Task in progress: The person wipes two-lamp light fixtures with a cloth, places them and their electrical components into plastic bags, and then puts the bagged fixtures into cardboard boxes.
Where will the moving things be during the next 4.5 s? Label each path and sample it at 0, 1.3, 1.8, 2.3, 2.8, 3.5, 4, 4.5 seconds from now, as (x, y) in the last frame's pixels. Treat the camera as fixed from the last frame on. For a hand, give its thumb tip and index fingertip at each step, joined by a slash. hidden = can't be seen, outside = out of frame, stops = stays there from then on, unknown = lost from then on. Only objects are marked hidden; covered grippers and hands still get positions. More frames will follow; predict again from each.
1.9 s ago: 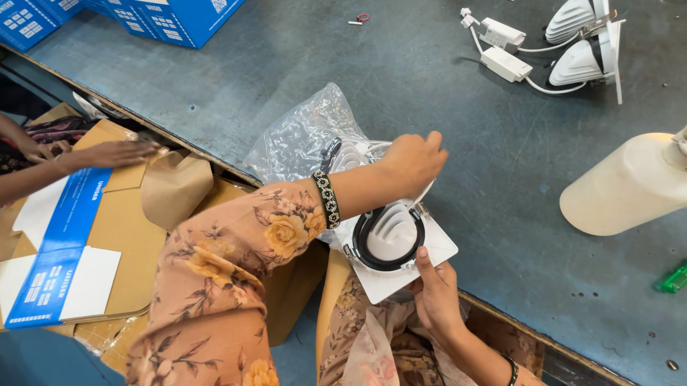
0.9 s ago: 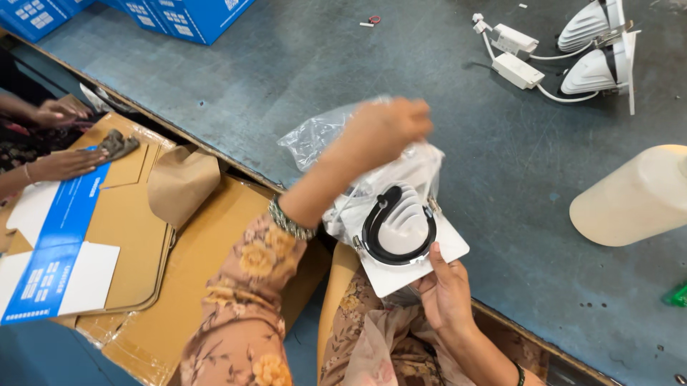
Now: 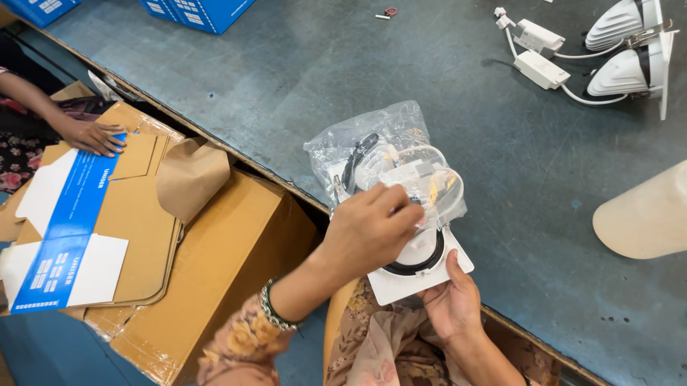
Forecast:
white two-lamp light fixture: (399, 214) (402, 210) (398, 205) (396, 203) (399, 203) (420, 198) (421, 198) (415, 177)
clear plastic bag: (381, 163) (401, 183) (400, 181) (397, 179) (404, 180) (422, 182) (423, 187) (423, 173)
left hand: (420, 223)/(418, 214) (354, 265)/(348, 260) (350, 241)/(340, 234) (364, 232)/(368, 225) (407, 226)/(410, 215) (382, 249)/(364, 228) (367, 228)/(361, 224) (397, 290)/(390, 285)
right hand: (455, 253)/(433, 246) (460, 249)/(442, 238) (459, 243)/(439, 230) (448, 245)/(430, 231) (439, 251)/(422, 235) (452, 243)/(442, 228) (455, 248)/(451, 230) (441, 229)/(438, 215)

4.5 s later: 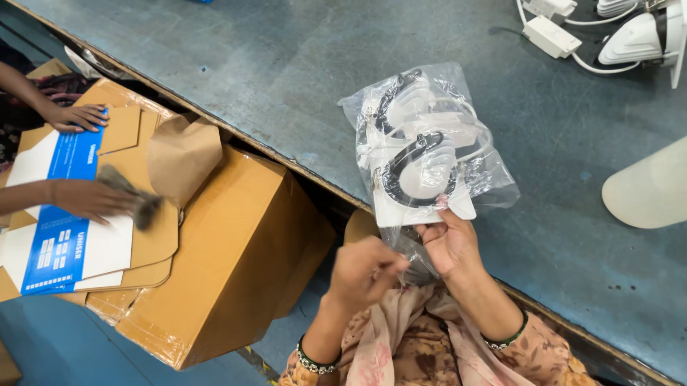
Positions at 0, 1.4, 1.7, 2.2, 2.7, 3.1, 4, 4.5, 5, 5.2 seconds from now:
white two-lamp light fixture: (416, 148) (406, 139) (407, 135) (288, 86) (211, 46) stops
clear plastic bag: (424, 145) (416, 132) (415, 128) (291, 75) (241, 28) stops
white two-lamp light fixture: (649, 28) (649, 28) (649, 28) (649, 28) (649, 28) (649, 28) (607, 48) (532, 130) (526, 135) (526, 133)
left hand: (401, 264)/(394, 260) (435, 205)/(430, 143) (437, 185)/(434, 148) (321, 100)/(309, 77) (439, 95)/(447, 58) (569, 108)/(578, 73) (512, 129)/(509, 126) (479, 105)/(464, 91) (523, 139)/(505, 104) (522, 138)/(509, 103)
right hand: (442, 203)/(439, 190) (492, 254)/(491, 248) (493, 251)/(493, 245) (496, 248)/(494, 247) (493, 251)/(495, 246) (486, 260)/(490, 252) (492, 257)/(495, 249) stops

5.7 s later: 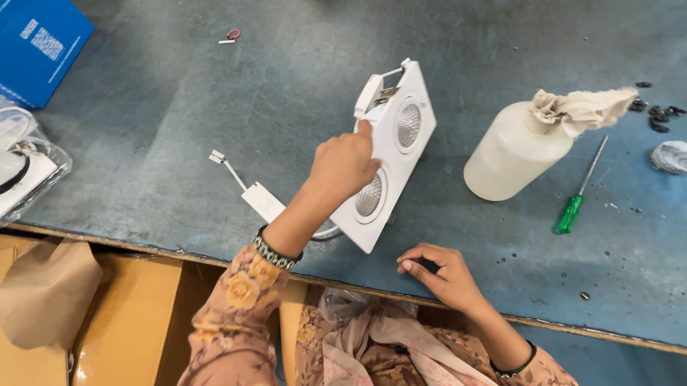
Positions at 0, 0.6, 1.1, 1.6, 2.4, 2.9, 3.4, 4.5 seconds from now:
white two-lamp light fixture: (386, 158) (366, 169) stops
white plastic bottle: (516, 150) (516, 150) (529, 138) (562, 140) (521, 136) stops
off-white wiping cloth: (580, 108) (580, 108) (607, 99) (645, 111) (602, 53) (395, 235) (402, 231) (428, 157)
left hand: (377, 162)/(362, 135) (272, 184)/(268, 166) (291, 216)/(286, 209) (294, 218)/(290, 211) (288, 221)/(286, 217) (369, 243)/(356, 218) (354, 238)/(351, 233) (341, 237)/(288, 191)
right hand: (406, 264)/(403, 261) (542, 161)/(572, 150) (535, 135)/(608, 102) (564, 136)/(646, 113) (575, 133)/(570, 126) (432, 230)/(420, 232) (452, 228)/(440, 228) (436, 165)/(442, 156)

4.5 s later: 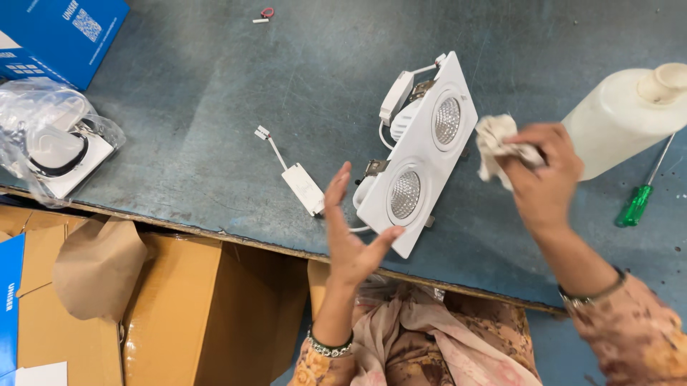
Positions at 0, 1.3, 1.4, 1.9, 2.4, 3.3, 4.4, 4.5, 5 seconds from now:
off-white wiping cloth: (499, 146) (389, 148) (397, 140) (392, 130) (401, 117) (431, 151) (392, 171) (382, 184) (380, 185)
left hand: (401, 229)/(347, 180) (400, 223)/(374, 181) (400, 224)/(375, 183) (401, 225)/(377, 182) (402, 227)/(377, 183) (399, 224)/(374, 182) (367, 230)/(367, 184) stops
right hand: (500, 154)/(508, 144) (415, 164)/(395, 149) (416, 157)/(399, 142) (410, 158)/(398, 150) (420, 152)/(402, 141) (446, 173)/(430, 166) (408, 190)/(389, 184) (392, 218)/(377, 214) (393, 208)/(382, 204)

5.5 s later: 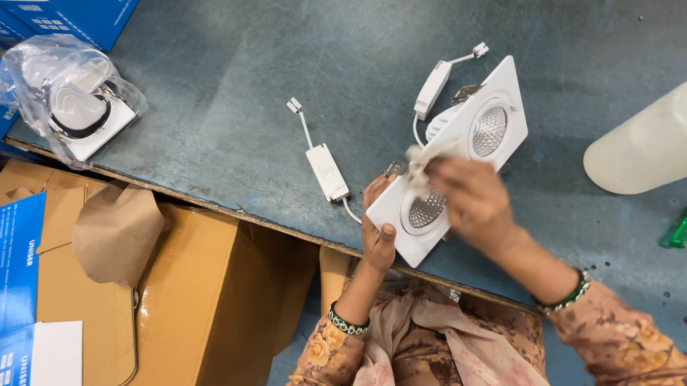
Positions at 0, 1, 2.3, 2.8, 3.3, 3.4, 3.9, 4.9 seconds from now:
off-white wiping cloth: (424, 163) (396, 200) (457, 216) (420, 234) (424, 211) (426, 216) (441, 207) (506, 88)
left hand: (392, 227)/(394, 182) (367, 233)/(390, 180) (382, 227)/(392, 183) (378, 232)/(389, 186) (377, 225)/(385, 184) (375, 224)/(384, 184) (390, 227)/(386, 187) (402, 233)/(393, 190)
right hand: (448, 181)/(432, 171) (405, 242)/(390, 229) (470, 234)/(453, 228) (438, 252)/(420, 247) (431, 233)/(417, 224) (431, 238)/(415, 228) (457, 224)/(443, 209) (498, 123)/(496, 113)

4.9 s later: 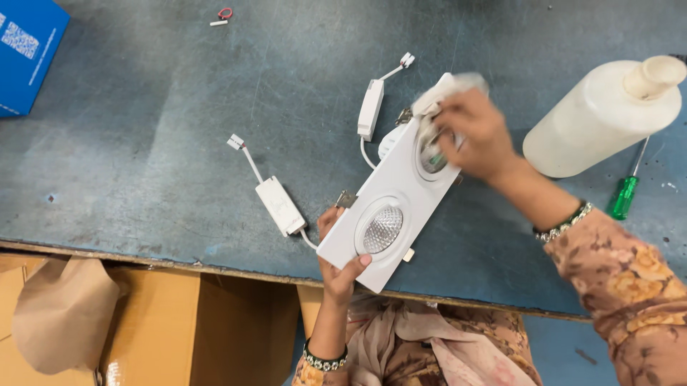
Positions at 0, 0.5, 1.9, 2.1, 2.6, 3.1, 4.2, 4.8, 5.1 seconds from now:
off-white wiping cloth: (442, 99) (427, 100) (447, 156) (459, 141) (455, 165) (460, 204) (461, 194) (457, 195) (456, 207)
left hand: (367, 259)/(352, 215) (369, 264)/(351, 221) (380, 250)/(346, 212) (376, 254)/(347, 215) stops
right hand: (441, 134)/(437, 125) (429, 144)/(424, 134) (448, 182)/(448, 169) (454, 171)/(451, 163) (457, 172)/(450, 165) (450, 177)/(448, 170) (451, 169)/(447, 164) (446, 165)/(446, 163) (447, 183)/(442, 181)

